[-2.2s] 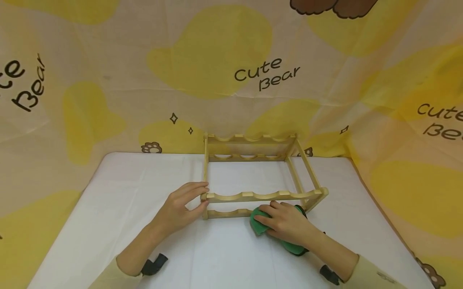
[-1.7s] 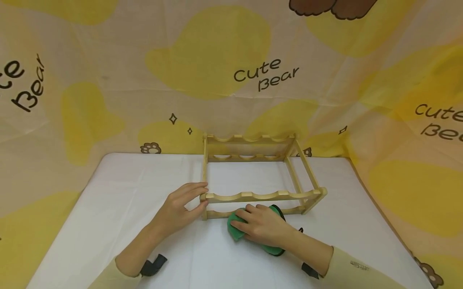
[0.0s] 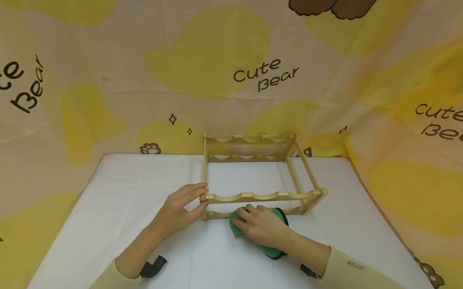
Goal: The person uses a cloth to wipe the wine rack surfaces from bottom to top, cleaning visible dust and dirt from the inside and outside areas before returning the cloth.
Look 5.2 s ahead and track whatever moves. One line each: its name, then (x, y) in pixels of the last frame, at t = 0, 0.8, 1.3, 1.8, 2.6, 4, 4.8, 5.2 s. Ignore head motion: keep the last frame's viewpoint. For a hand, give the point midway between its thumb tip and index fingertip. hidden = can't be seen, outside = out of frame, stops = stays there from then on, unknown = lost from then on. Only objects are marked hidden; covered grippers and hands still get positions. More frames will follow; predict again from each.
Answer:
right hand: (235, 223) (269, 223) (293, 224) (301, 224) (319, 209) (292, 209) (265, 209) (245, 211)

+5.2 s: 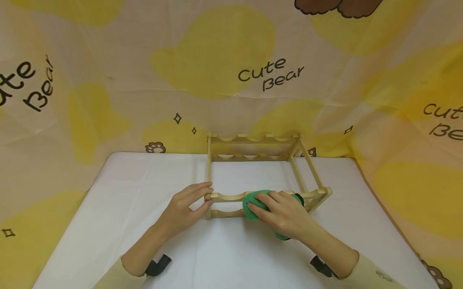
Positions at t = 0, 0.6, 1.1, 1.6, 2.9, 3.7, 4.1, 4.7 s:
right hand: (249, 210) (222, 207) (225, 208) (248, 208) (298, 208) (317, 205) (329, 205) (347, 202)

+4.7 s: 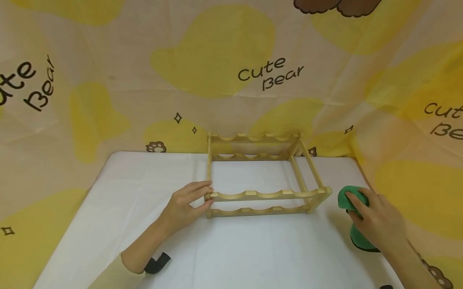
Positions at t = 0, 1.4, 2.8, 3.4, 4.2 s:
wooden wine rack: (261, 175) (271, 199) (263, 199) (264, 197) (265, 193)
left hand: (209, 198) (203, 191) (197, 167) (201, 157) (213, 145)
right hand: (346, 201) (355, 198) stops

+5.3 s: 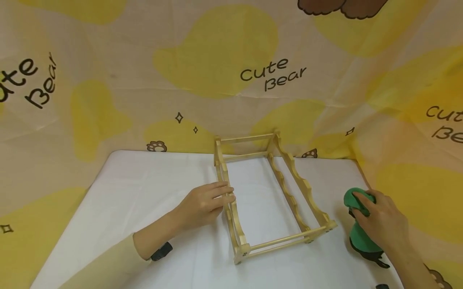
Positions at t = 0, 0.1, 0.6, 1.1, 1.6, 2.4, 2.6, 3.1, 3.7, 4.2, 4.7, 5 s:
wooden wine rack: (266, 193) (266, 193) (266, 193) (266, 194) (262, 191) (259, 187) stops
left hand: (226, 199) (228, 205) (243, 243) (246, 251) (234, 241) (219, 228) stops
right hand: (354, 203) (353, 203) (353, 204) (353, 204) (352, 204) (350, 204) (348, 205) (340, 217) (330, 238) (311, 255) (293, 262) (289, 260)

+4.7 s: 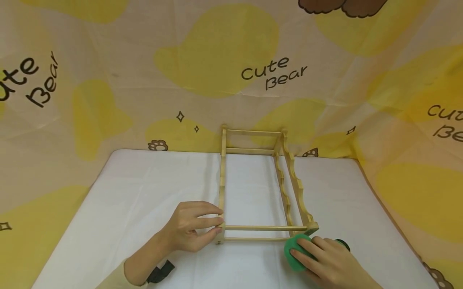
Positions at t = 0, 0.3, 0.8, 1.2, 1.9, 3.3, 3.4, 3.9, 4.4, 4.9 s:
right hand: (293, 261) (289, 258) (282, 253) (267, 252) (239, 250) (261, 251) (264, 252) (281, 252) (288, 257) (305, 255)

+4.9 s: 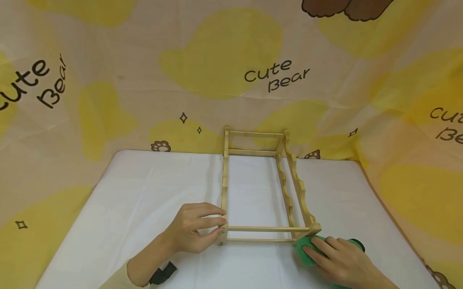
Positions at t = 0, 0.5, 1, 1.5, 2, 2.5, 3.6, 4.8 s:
right hand: (307, 257) (316, 249) (297, 245) (265, 243) (242, 242) (231, 239) (261, 244) (303, 247)

